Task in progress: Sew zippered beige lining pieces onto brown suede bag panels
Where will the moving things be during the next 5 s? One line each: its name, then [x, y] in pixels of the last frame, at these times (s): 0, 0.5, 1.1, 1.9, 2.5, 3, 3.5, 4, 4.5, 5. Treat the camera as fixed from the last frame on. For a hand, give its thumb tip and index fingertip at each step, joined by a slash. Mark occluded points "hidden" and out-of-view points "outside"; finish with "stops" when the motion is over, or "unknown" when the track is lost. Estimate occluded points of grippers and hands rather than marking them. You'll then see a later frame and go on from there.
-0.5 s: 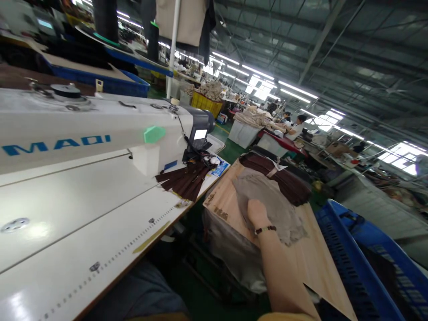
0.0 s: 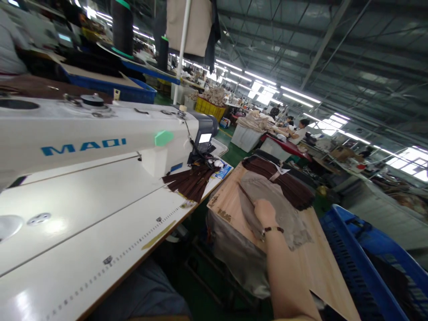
beige lining piece: [278, 210] [89, 237] [63, 247] [70, 268] [66, 283] [51, 277] [11, 295] [18, 295] [9, 296] [6, 293]
right hand: [254, 203]/[257, 206] [122, 264]/[113, 274] [82, 263]/[98, 266] [55, 293]/outside outside outside outside outside outside outside

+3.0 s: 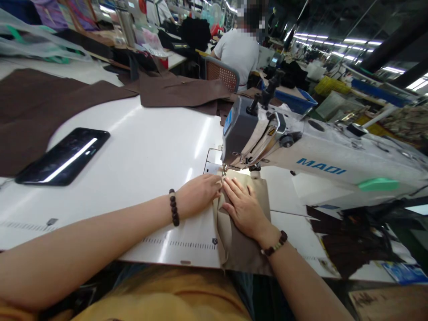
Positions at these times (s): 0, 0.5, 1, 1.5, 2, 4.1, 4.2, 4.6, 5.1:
beige lining piece: [243, 223] [242, 223] [239, 223] [241, 223] [241, 220] hidden [239, 218] [249, 216] [245, 216]
brown zipper: hidden hidden hidden hidden hidden [322, 215] [329, 217] [225, 211] [222, 217]
left hand: [221, 196]/[221, 190] [214, 286]/[225, 273] [204, 292]/[211, 282] [202, 274]/[214, 266] [201, 270]/[212, 270] unknown
right hand: [224, 203]/[222, 183] [223, 204]/[220, 185] [224, 218]/[214, 199] [222, 267]/[211, 252] [222, 266]/[212, 251] [331, 224]/[324, 225] [346, 223]/[335, 217] [225, 257]/[216, 245] [223, 212]/[219, 210]

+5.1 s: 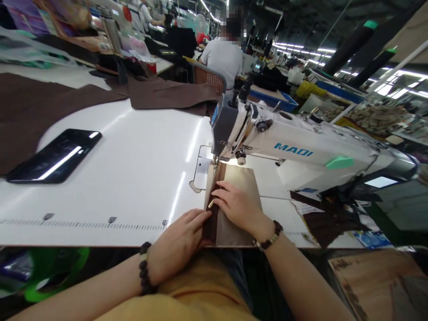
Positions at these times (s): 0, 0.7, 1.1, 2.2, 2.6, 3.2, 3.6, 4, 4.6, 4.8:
beige lining piece: [235, 201] [236, 212] [237, 214] [238, 212] stops
brown zipper: [215, 203] [215, 212] [213, 216] [215, 214] [216, 212] stops
left hand: [209, 237]/[207, 230] [208, 243]/[208, 241] [209, 241]/[212, 234] [213, 188]/[217, 177] [212, 189]/[216, 177] [215, 246]/[220, 243] [213, 246]/[215, 246] [213, 245]/[215, 245] [214, 247]/[216, 245] [213, 249]/[216, 246]
right hand: [215, 197]/[212, 197] [219, 194]/[213, 183] [216, 199]/[211, 185] [217, 196]/[213, 180] stops

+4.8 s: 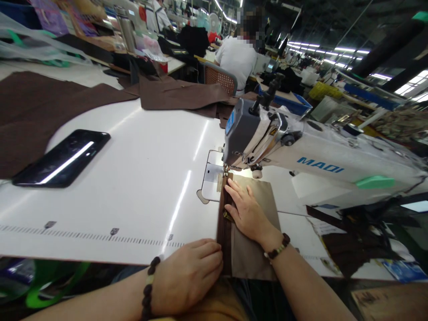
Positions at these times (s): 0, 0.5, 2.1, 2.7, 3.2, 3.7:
beige lining piece: [251, 228] [250, 226] hidden [251, 193] [255, 214] [255, 223]
brown zipper: [226, 225] [225, 223] hidden [225, 198] [224, 219] [225, 212]
brown suede panel with slot: [40, 107] [40, 107] outside [32, 141] [102, 188] [163, 202]
left hand: [223, 275]/[226, 270] [215, 278]/[218, 274] outside unknown

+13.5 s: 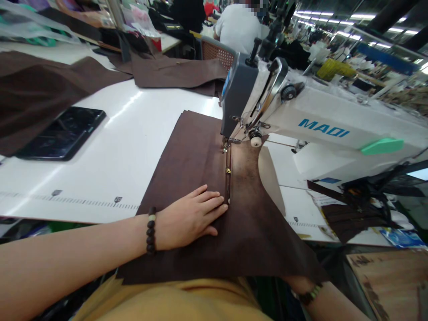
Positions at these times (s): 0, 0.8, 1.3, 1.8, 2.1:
brown zipper: [228, 176] [227, 175] [227, 172] [228, 171] [228, 166]
brown suede panel with slot: [214, 201] [217, 200] [209, 197] [210, 199] [209, 191]
left hand: [220, 232]/[228, 208] [220, 232]/[227, 210] [220, 232]/[227, 209] [223, 232]/[229, 211] [222, 222]/[227, 203]

